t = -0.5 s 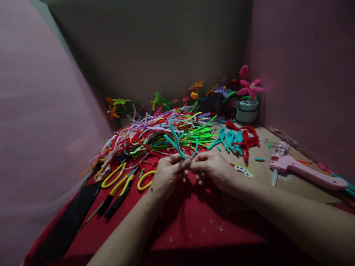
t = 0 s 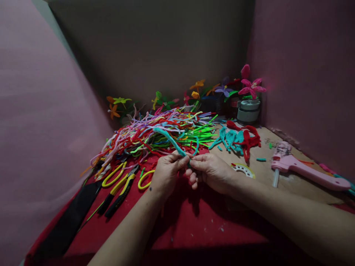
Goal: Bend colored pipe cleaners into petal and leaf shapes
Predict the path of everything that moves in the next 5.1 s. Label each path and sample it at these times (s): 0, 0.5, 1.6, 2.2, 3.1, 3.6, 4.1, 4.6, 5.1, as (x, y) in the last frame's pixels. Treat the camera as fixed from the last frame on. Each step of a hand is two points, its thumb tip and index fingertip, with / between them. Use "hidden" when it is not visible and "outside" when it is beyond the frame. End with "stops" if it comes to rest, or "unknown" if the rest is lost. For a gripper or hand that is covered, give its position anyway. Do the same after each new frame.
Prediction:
teal pipe cleaner: (181, 152) (183, 151) (184, 150) (183, 152) (182, 156) (182, 159) (184, 158) (185, 158) (188, 159)
left hand: (189, 158)/(192, 158) (190, 157)/(193, 157) (191, 159)/(191, 156) (189, 152)/(184, 159) (184, 153)/(178, 162) (185, 157)/(179, 158) (187, 158)/(183, 160) (188, 159)/(184, 164) (187, 162)/(188, 158)
right hand: (187, 163)/(187, 168) (189, 165)/(190, 169) (189, 168)/(192, 172) (186, 169)/(191, 173) (188, 174)/(193, 176) (188, 171)/(190, 174) (186, 167)/(187, 174) (190, 167)/(189, 172) (192, 164)/(191, 169)

